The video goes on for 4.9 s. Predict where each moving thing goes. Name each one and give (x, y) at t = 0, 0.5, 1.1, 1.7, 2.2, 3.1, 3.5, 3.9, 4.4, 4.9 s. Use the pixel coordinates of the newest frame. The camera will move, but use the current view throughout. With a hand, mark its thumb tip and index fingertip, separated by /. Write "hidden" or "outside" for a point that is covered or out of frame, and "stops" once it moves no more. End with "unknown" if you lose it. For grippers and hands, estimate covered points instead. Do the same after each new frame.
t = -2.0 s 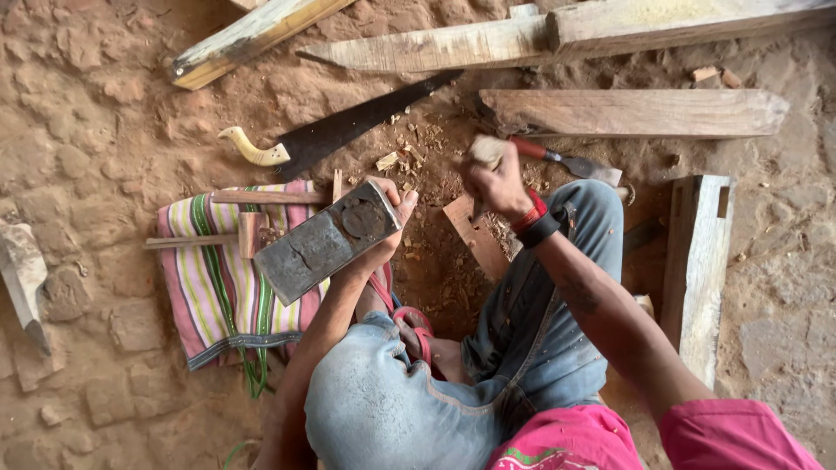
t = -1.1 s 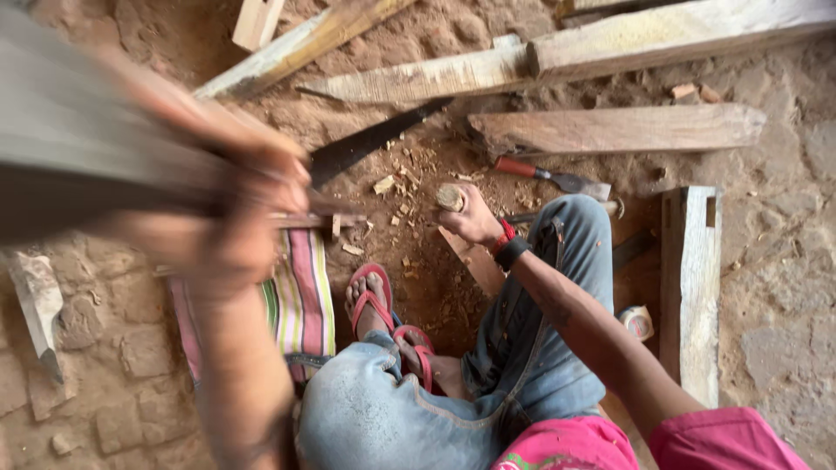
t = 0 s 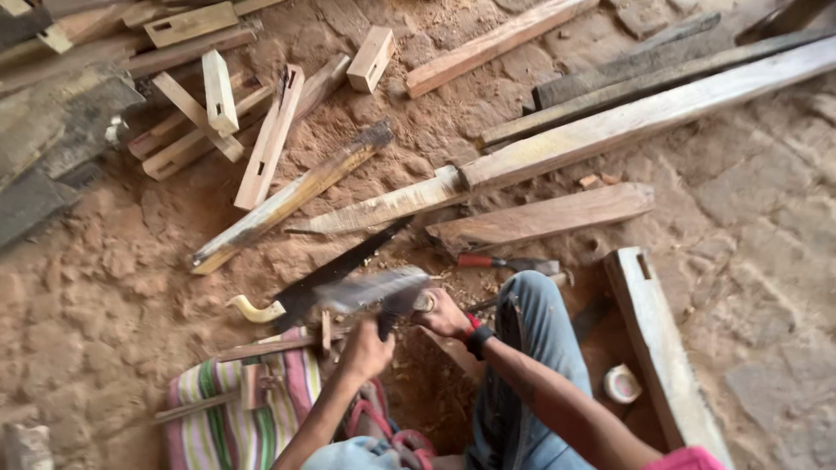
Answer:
steel-headed adze with dark handle: (372, 290) (300, 337) (287, 337) (302, 328) (306, 337) (309, 330) (309, 345) (297, 352) (260, 346) (356, 282)
chisel with round wooden handle: (426, 305) (395, 284) (485, 372) (491, 368) (497, 361) (483, 274) (443, 281) (442, 282) (430, 293) (422, 299)
left hand: (398, 324)/(390, 323) (372, 304)/(356, 331) (350, 305)/(358, 292) (367, 302)/(369, 295) (363, 307)/(366, 296) (370, 306)/(368, 294) (376, 320)/(378, 303) (365, 323)/(369, 310) (346, 306)/(347, 315) (389, 313)/(375, 297)
right hand: (405, 316)/(405, 297) (367, 292)/(368, 280) (478, 388)/(484, 378) (497, 390)/(483, 369) (496, 376)/(501, 359) (478, 289)/(471, 263) (432, 285)/(430, 268) (424, 285)/(426, 284) (410, 304)/(406, 298) (403, 305)/(393, 282)

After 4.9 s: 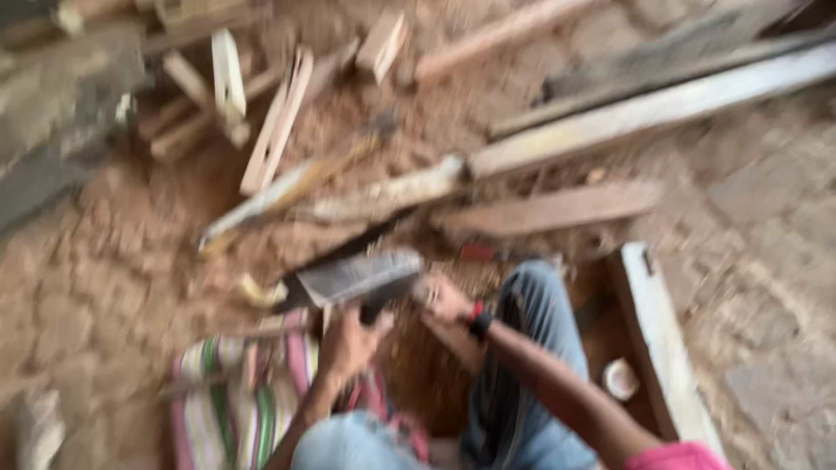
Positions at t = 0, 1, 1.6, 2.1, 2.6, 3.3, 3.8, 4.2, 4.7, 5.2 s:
steel-headed adze with dark handle: (362, 278) (114, 307) (343, 287) (292, 374) (285, 380) (302, 369) (273, 362) (393, 287) (137, 171) (346, 274)
chisel with round wooden handle: (427, 296) (427, 302) (427, 299) (415, 287) (413, 281) (444, 282) (432, 296) (434, 300) (434, 306) (437, 306)
left hand: (394, 309)/(380, 293) (268, 327)/(267, 315) (379, 315)/(373, 310) (357, 316)/(344, 325) (349, 320)/(336, 330) (369, 314)/(354, 323) (359, 306)/(349, 307) (391, 311)/(382, 295) (115, 300)/(132, 280) (385, 318)/(375, 318)
right hand: (408, 301)/(399, 278) (410, 317)/(411, 308) (406, 310)/(412, 300) (398, 287)/(401, 290) (385, 284)/(388, 277) (422, 280)/(430, 284) (416, 306)/(414, 292) (415, 313)/(412, 299) (414, 319)/(413, 294) (423, 319)/(423, 306)

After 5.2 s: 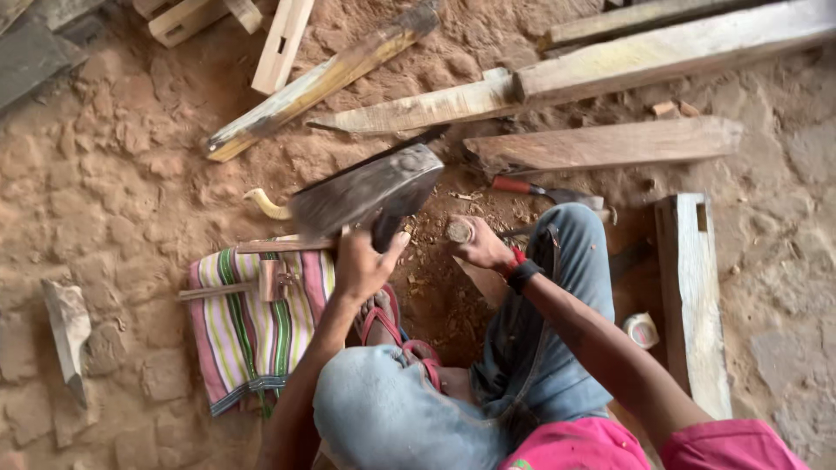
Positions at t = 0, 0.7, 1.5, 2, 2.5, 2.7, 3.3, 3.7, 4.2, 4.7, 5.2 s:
steel-headed adze with dark handle: (367, 192) (336, 255) (328, 238) (327, 244) (313, 249) (311, 255) (311, 258) (310, 257) (305, 258) (224, 279) (409, 220)
chisel with round wooden handle: (461, 235) (509, 295) (514, 296) (571, 236) (511, 214) (477, 213) (471, 215) (465, 217) (468, 224) (452, 225) (454, 231)
left hand: (406, 243)/(396, 242) (407, 210)/(415, 210) (394, 210)/(395, 236) (393, 216)/(399, 226) (384, 218)/(389, 227) (383, 220)/(375, 243) (382, 222)/(377, 243) (381, 223)/(374, 241) (379, 224)/(374, 241) (348, 241)/(338, 237) (420, 246)/(411, 250)
right hand: (445, 248)/(446, 233) (500, 311)/(494, 307) (514, 321)/(508, 296) (577, 261)/(576, 228) (485, 215)/(494, 213) (452, 207)/(465, 211) (447, 208)/(459, 216) (439, 211)/(448, 216) (444, 227)/(453, 228) (437, 237)/(438, 220) (434, 233)/(430, 205)

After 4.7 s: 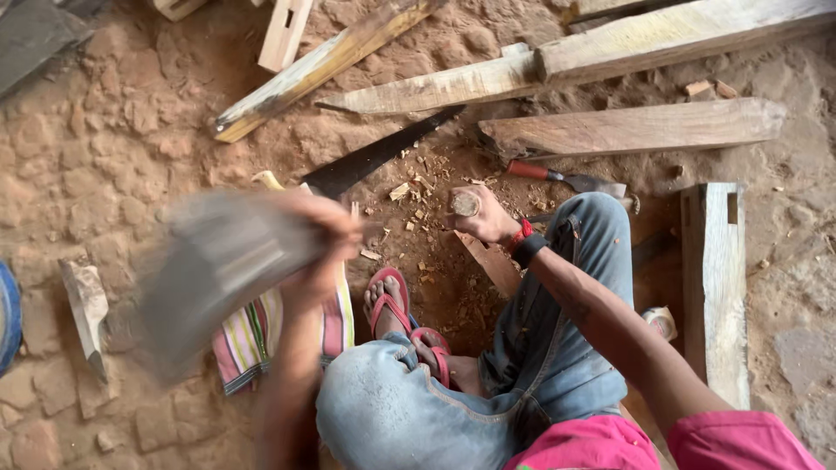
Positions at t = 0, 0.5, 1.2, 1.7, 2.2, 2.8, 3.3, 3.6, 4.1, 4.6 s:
steel-headed adze with dark handle: (229, 272) (420, 206) (420, 209) (103, 17) (392, 170) (429, 182) (245, 224) (387, 183) (329, 235) (326, 283)
chisel with round wooden handle: (465, 210) (467, 216) (469, 218) (470, 215) (467, 213) (469, 214) (469, 218) (471, 218) (488, 239) (422, 162)
left hand: (356, 232)/(346, 228) (432, 232)/(422, 237) (428, 230)/(425, 218) (107, 247)/(114, 233) (423, 213)/(414, 214) (436, 226)/(436, 207) (378, 182)/(369, 166) (419, 217)/(416, 218) (403, 208)/(388, 220) (395, 233)/(380, 239)
right hand: (449, 223)/(450, 205) (446, 218)/(442, 188) (447, 228)/(446, 187) (445, 225)/(451, 189) (443, 225)/(440, 206) (442, 226)/(435, 191) (442, 230)/(447, 204) (443, 226)/(452, 186) (459, 232)/(467, 235) (393, 160)/(403, 156)

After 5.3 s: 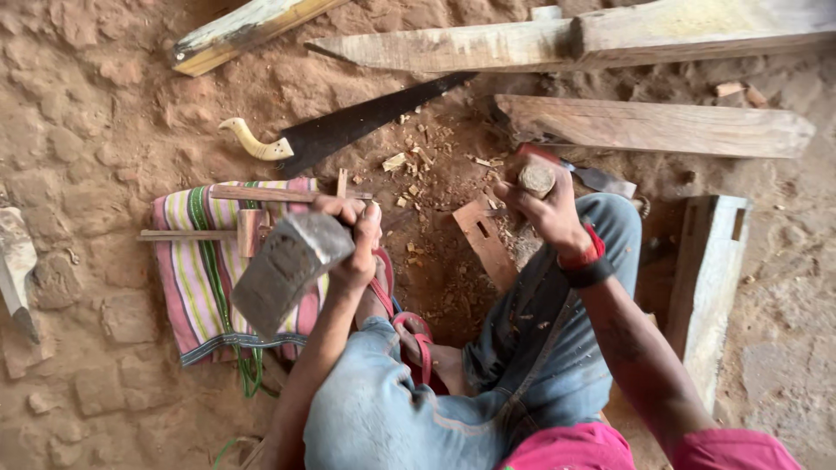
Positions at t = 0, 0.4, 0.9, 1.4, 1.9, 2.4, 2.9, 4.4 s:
steel-headed adze with dark handle: (291, 272) (297, 255) (298, 257) (443, 203) outside (354, 173) (332, 199) (307, 198)
chisel with round wooden handle: (530, 189) (491, 187) (477, 198) (478, 218) (468, 202) (476, 208) (503, 248) (548, 146)
left hand: (373, 211)/(351, 217) (384, 203)/(365, 206) (397, 207)/(384, 208) (411, 234)/(418, 209) (43, 211)/(21, 122) (414, 216)/(404, 197) (406, 182)/(409, 158) (389, 183)/(403, 159)
right hand: (502, 189)/(507, 190) (465, 181)/(478, 190) (453, 203)/(459, 193) (451, 218)/(464, 175) (443, 213)/(448, 191) (456, 219)/(459, 200) (470, 235)/(467, 215) (533, 147)/(520, 160)

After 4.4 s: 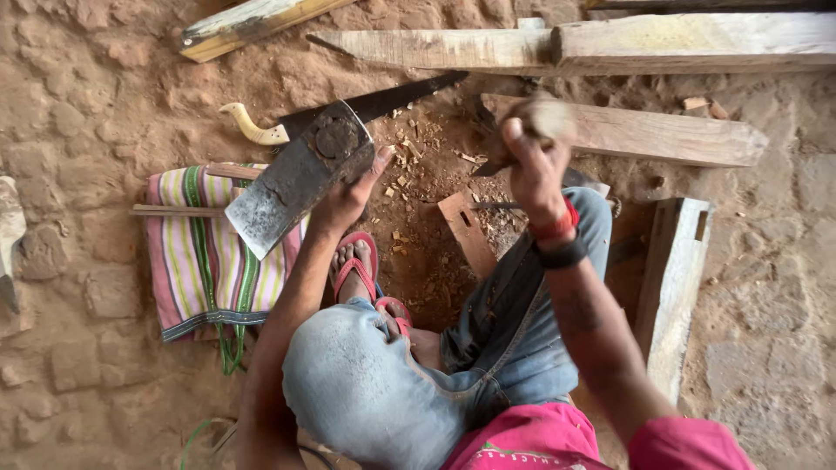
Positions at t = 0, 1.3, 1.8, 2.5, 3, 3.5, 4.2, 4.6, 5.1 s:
steel-headed adze with dark handle: (299, 179) (429, 183) (409, 185) (431, 164) (337, 192) (320, 222) (310, 236) (305, 226) (291, 213)
chisel with round wooden handle: (525, 138) (463, 208) (459, 201) (463, 203) (488, 240) (478, 198) (434, 151) (490, 191) (479, 184)
left hand: (378, 169)/(393, 150) (408, 219)/(408, 203) (429, 194)/(437, 174) (414, 204)/(409, 196) (412, 176)/(417, 173) (401, 182)/(409, 162) (387, 185)/(372, 177) (395, 179)/(372, 180) (387, 170)/(363, 184)
right hand: (511, 138)/(499, 150) (439, 191)/(439, 176) (432, 206)/(431, 196) (434, 204)/(427, 182) (482, 237)/(485, 251) (453, 172)/(457, 186) (405, 123)/(421, 140) (474, 171)/(481, 181) (460, 174)/(468, 183)

